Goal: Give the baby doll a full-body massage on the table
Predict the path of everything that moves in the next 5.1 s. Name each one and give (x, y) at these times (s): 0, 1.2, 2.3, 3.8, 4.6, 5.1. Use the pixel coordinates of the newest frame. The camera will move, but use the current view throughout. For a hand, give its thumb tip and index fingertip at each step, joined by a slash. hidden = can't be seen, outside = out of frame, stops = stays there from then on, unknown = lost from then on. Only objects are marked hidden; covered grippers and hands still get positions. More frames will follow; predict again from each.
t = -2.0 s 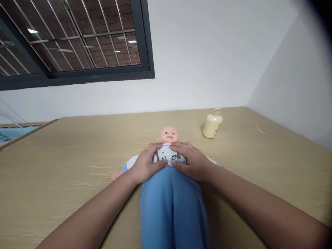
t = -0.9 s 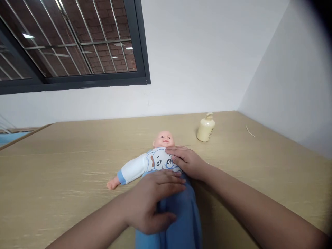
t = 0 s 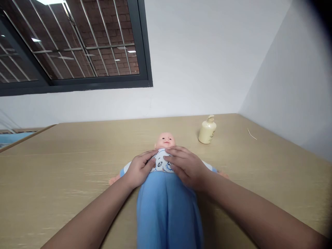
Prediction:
left hand: (156, 159)/(160, 152) (168, 190)/(173, 161) (156, 162)/(163, 154) (157, 162)/(162, 153) (167, 150)/(170, 148) (193, 135)/(192, 136)
right hand: (173, 169)/(162, 161) (176, 157)/(170, 151) (175, 157)/(170, 151) (178, 153)/(176, 158) (203, 135)/(200, 136) (206, 135)/(203, 135)

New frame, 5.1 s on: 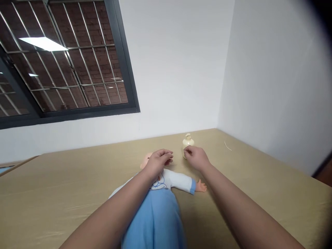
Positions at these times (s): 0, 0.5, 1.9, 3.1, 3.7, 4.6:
baby doll in white top and blue pants: (156, 198) (156, 198) (150, 194) (148, 194) stops
left hand: (172, 153)/(172, 154) (133, 170)/(134, 172) (104, 195)/(106, 200) (105, 198)/(107, 200) (104, 196)/(105, 203) (104, 198)/(103, 206)
right hand: (186, 151)/(184, 152) (190, 178)/(191, 174) (191, 174)/(196, 177) (192, 176)/(190, 176) (191, 173)/(193, 179) (191, 171)/(190, 176)

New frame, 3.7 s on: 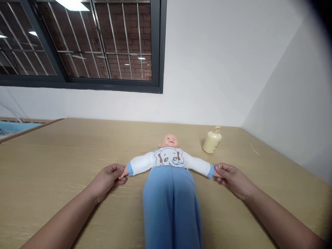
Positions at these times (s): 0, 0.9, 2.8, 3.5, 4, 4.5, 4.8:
baby doll in white top and blue pants: (170, 176) (169, 178) (170, 177) (171, 176) (169, 178) (168, 182) (168, 183)
left hand: (128, 168)/(127, 174) (126, 169)/(125, 176) (128, 171)/(127, 174) (129, 170)/(125, 177) (133, 174)/(132, 161) (131, 165)/(135, 157) (130, 160)/(136, 154)
right hand: (216, 168)/(215, 173) (216, 165)/(211, 170) (214, 166)/(215, 171) (213, 170)/(219, 175) (214, 173)/(213, 162) (211, 169)/(206, 161) (216, 160)/(208, 156)

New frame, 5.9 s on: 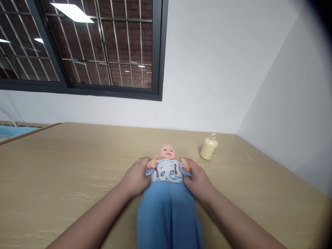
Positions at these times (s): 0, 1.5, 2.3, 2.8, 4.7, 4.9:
baby doll in white top and blue pants: (168, 190) (171, 191) (166, 179) (167, 185) (168, 187) (169, 190)
left hand: (150, 174)/(153, 167) (152, 178)/(156, 173) (143, 161)/(141, 158) (149, 166)/(147, 164) (146, 167)/(144, 166) (151, 173)/(146, 172)
right hand: (187, 175)/(182, 159) (187, 173)/(175, 160) (195, 158)/(192, 156) (187, 164)/(188, 161) (189, 165)/(190, 163) (186, 172)/(186, 169)

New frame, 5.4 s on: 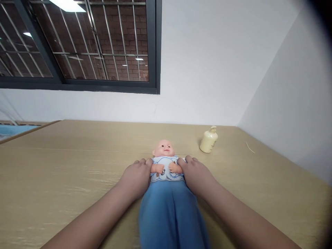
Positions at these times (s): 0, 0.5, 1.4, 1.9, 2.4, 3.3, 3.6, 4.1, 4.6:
baby doll in white top and blue pants: (168, 188) (165, 180) (165, 182) (166, 187) (166, 183) (166, 180) (167, 185) (168, 187) (166, 178)
left hand: (148, 172)/(149, 171) (143, 160)/(143, 158) (149, 164)/(145, 164) (146, 171)/(149, 171) (144, 165)/(143, 162) (147, 164)/(146, 162) (148, 170)/(147, 170) (149, 170)/(148, 169) (142, 159)/(141, 158)
right hand: (187, 172)/(182, 168) (191, 160)/(189, 157) (185, 164)/(188, 163) (188, 173)/(182, 170) (188, 163)/(188, 160) (189, 161)/(190, 160) (187, 171)/(185, 167) (188, 172)/(185, 168) (190, 158)/(190, 154)

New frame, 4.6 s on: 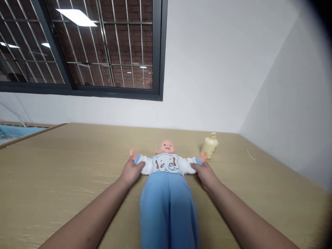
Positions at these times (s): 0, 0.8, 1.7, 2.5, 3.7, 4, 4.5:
baby doll in white top and blue pants: (167, 183) (167, 184) (169, 194) (169, 180) stops
left hand: (144, 163)/(143, 162) (150, 167)/(147, 165) (151, 178)/(154, 177) (137, 157)/(139, 155) (182, 231)/(180, 222) (184, 231)/(183, 220) (172, 227)/(179, 206)
right hand: (191, 163)/(191, 159) (190, 167)/(191, 166) (188, 183)/(182, 176) (197, 161)/(195, 157) stops

